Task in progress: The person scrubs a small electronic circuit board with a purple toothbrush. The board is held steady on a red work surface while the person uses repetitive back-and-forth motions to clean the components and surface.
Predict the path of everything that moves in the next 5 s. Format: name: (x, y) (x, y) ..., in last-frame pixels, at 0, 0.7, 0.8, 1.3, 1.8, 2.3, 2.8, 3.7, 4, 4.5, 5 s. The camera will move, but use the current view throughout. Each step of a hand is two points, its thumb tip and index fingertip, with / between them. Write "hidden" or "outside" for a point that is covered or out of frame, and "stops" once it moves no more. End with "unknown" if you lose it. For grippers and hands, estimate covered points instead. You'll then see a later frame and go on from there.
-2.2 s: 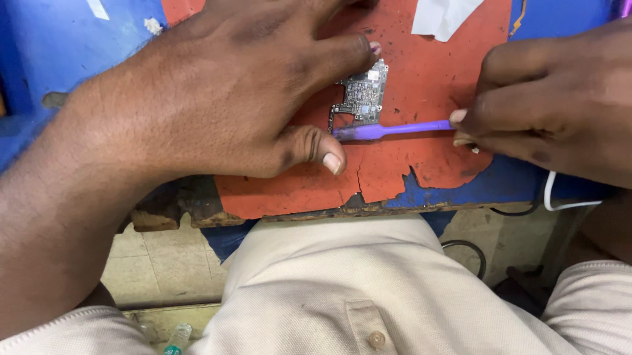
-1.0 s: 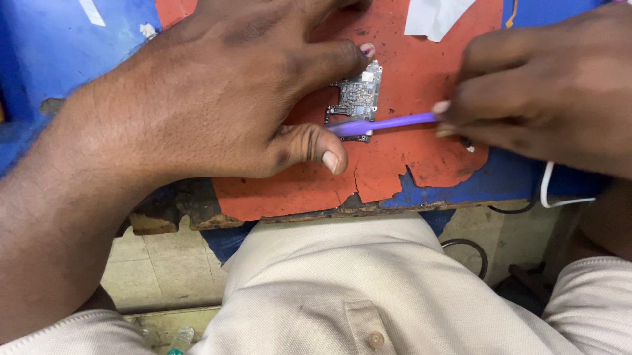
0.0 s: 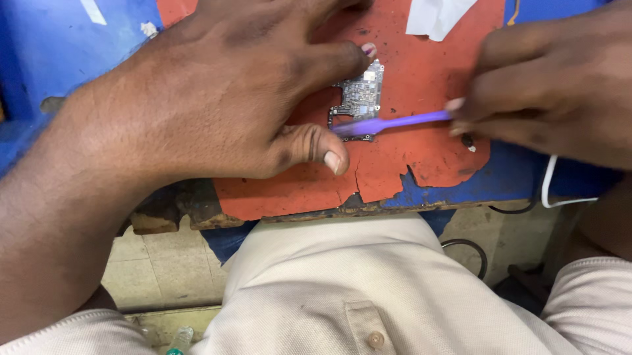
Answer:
purple toothbrush: (408, 120) (417, 57) (424, 54) (401, 71) (437, 55) (403, 68) (428, 55) (432, 66) (425, 68) (399, 69) (431, 61)
left hand: (343, 175)/(353, 58) (333, 153)/(365, 44) (331, 152)/(361, 45) (337, 149)/(362, 50) (333, 150)/(357, 52) (334, 146)/(360, 49) (331, 145)/(357, 49) (336, 146)/(363, 49) (334, 147)/(359, 52) (332, 143)/(357, 50) (326, 139)/(360, 50)
right hand: (462, 126)/(464, 117) (473, 56)/(467, 40) (464, 51)/(460, 42) (460, 80)/(460, 75) (469, 64)/(465, 48) (460, 92)/(453, 71) (462, 71)/(459, 51) (464, 75)/(464, 60) (462, 77)/(463, 61) (455, 89)/(456, 73) (459, 73)/(458, 55)

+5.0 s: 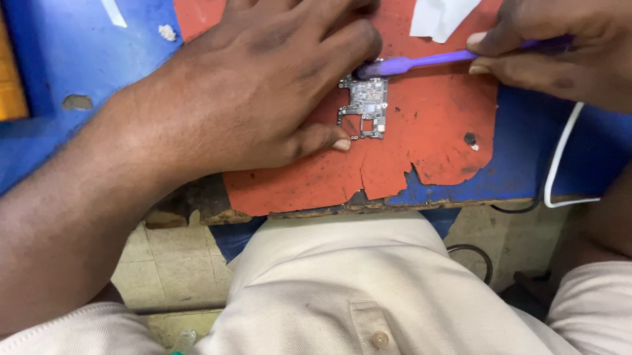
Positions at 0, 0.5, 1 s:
purple toothbrush: (433, 60) (391, 71) (485, 22)
left hand: (331, 136)/(363, 48) (336, 139)/(363, 45) (348, 25)/(358, 20)
right hand: (460, 72)/(459, 55) (455, 89)/(452, 72) (467, 16)/(455, 21)

